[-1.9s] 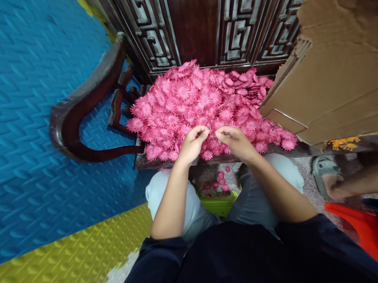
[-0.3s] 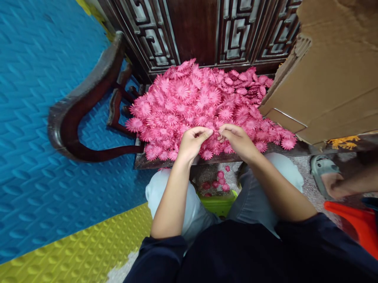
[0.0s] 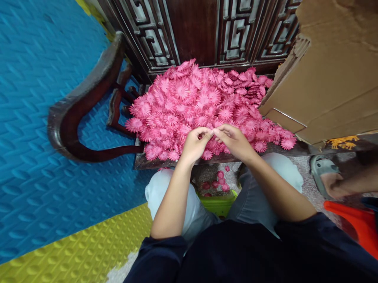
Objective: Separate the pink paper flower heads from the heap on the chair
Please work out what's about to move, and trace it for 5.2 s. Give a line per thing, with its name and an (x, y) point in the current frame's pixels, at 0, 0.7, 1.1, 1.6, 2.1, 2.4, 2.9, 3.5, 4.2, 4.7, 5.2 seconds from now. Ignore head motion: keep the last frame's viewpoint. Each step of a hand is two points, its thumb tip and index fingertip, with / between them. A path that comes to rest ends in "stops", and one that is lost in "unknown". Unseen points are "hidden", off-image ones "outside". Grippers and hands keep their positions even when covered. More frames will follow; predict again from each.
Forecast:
stack of pink paper flower heads: (213, 130) (214, 128) (231, 121) (214, 126) (211, 127) (216, 131) (214, 131) (214, 132) (217, 127) stops
pink paper flower head: hidden hidden (152, 114) (180, 119) hidden hidden hidden hidden hidden hidden hidden
left hand: (216, 131)/(214, 135) (208, 122)/(207, 131) (156, 114)/(159, 122) (173, 113)/(176, 116) (201, 122)/(199, 119) (217, 133)/(215, 131) (211, 133)/(213, 134) (209, 137)/(212, 138) (217, 133)/(217, 132) (211, 134)/(212, 137) (215, 135)/(213, 139)
right hand: (214, 131)/(215, 135) (220, 127)/(219, 130) (232, 124)/(234, 127) (220, 128)/(222, 129) (217, 129)/(221, 131) (216, 132)/(216, 135) (216, 131)/(217, 133) (217, 132)/(216, 133) (219, 128)/(219, 132) (217, 130)/(217, 133) (217, 131)/(217, 131)

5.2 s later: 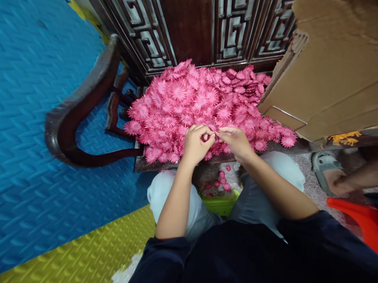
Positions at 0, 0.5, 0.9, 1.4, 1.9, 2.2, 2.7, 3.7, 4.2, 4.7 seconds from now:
stack of pink paper flower heads: (214, 130) (212, 130) (212, 128) (209, 128) (222, 117) (215, 123) (211, 127) (217, 130) stops
pink paper flower head: hidden hidden hidden (194, 124) (164, 118) hidden hidden hidden hidden hidden
left hand: (213, 135)/(212, 140) (212, 135)/(211, 137) (211, 129)/(208, 134) (191, 126)/(190, 125) (159, 119)/(158, 120) (178, 119)/(172, 115) (197, 123)/(194, 119) (218, 133)/(216, 132) (213, 128)/(210, 132) (214, 129)/(212, 129)
right hand: (215, 132)/(216, 132) (211, 134)/(214, 134) (214, 132)/(217, 132) (212, 134)/(218, 138) (229, 123)/(230, 127) (221, 129)/(223, 130) (219, 131)/(220, 134) (216, 131)/(216, 131) (217, 131)/(217, 133) (217, 131)/(217, 134)

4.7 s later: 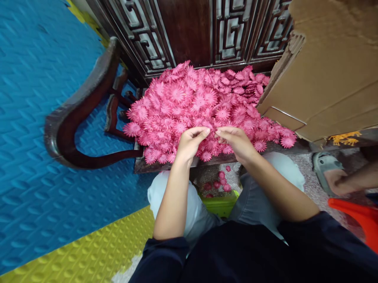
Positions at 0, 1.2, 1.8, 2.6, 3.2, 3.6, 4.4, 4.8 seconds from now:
left hand: (212, 130)/(210, 130) (213, 130)/(206, 122) (212, 126)/(207, 123) (217, 133)/(217, 132) (214, 129)/(211, 133) (213, 126)/(212, 132) (201, 126)/(201, 133) unknown

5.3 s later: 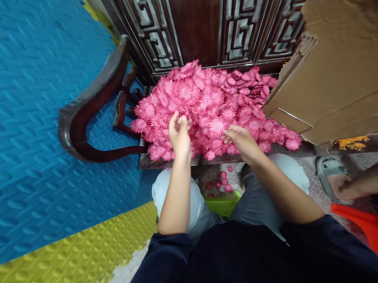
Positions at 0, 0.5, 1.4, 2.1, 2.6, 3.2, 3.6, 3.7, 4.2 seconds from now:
left hand: (183, 115)/(179, 111) (201, 121)/(200, 116) (215, 130)/(216, 132) (216, 133)/(218, 134) (216, 128)/(214, 131) stops

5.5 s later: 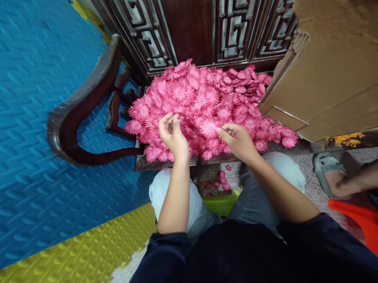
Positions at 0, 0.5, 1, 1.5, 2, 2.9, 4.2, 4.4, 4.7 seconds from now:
stack of pink paper flower heads: (209, 128) (212, 125) (217, 127) (216, 129) (216, 129) (214, 127) (220, 116) stops
left hand: (175, 117)/(172, 115) (205, 122)/(205, 122) (216, 129)/(216, 128) (215, 130)/(215, 129) (216, 131)/(215, 130) (171, 122)/(174, 125) (203, 126)/(204, 126) (204, 128)/(204, 126) (207, 126)/(203, 125)
right hand: (217, 130)/(221, 138) (219, 127)/(223, 136) (218, 128)/(219, 136) (218, 131)/(215, 136) (218, 131)/(215, 136) (223, 129)/(223, 134) (228, 123)/(228, 128) stops

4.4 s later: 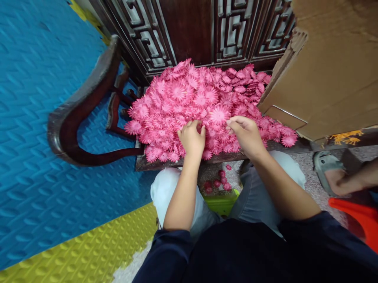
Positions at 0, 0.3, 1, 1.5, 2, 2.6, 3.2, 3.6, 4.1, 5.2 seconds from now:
stack of pink paper flower heads: (219, 116) (218, 116) (218, 126) (216, 126) (218, 126) (217, 126) (235, 104) (218, 117) (216, 115) (215, 129)
pink paper flower head: hidden hidden hidden hidden hidden hidden (167, 115) (179, 113) hidden hidden
left hand: (204, 127)/(203, 126) (207, 126)/(203, 125) (218, 127)/(216, 127) (216, 129)/(215, 128) (218, 129)/(217, 128) (209, 127)/(211, 128) (161, 117)/(166, 121) (177, 117)/(177, 118) (203, 102)/(195, 94) (214, 131)/(214, 130)
right hand: (228, 122)/(227, 127) (228, 123)/(228, 128) (219, 128)/(218, 131) (219, 129)/(216, 130) (220, 129)/(218, 132) (223, 125)/(224, 131) (239, 112)/(239, 118) (225, 122)/(227, 126) (226, 120)/(225, 124) (217, 132)/(215, 132)

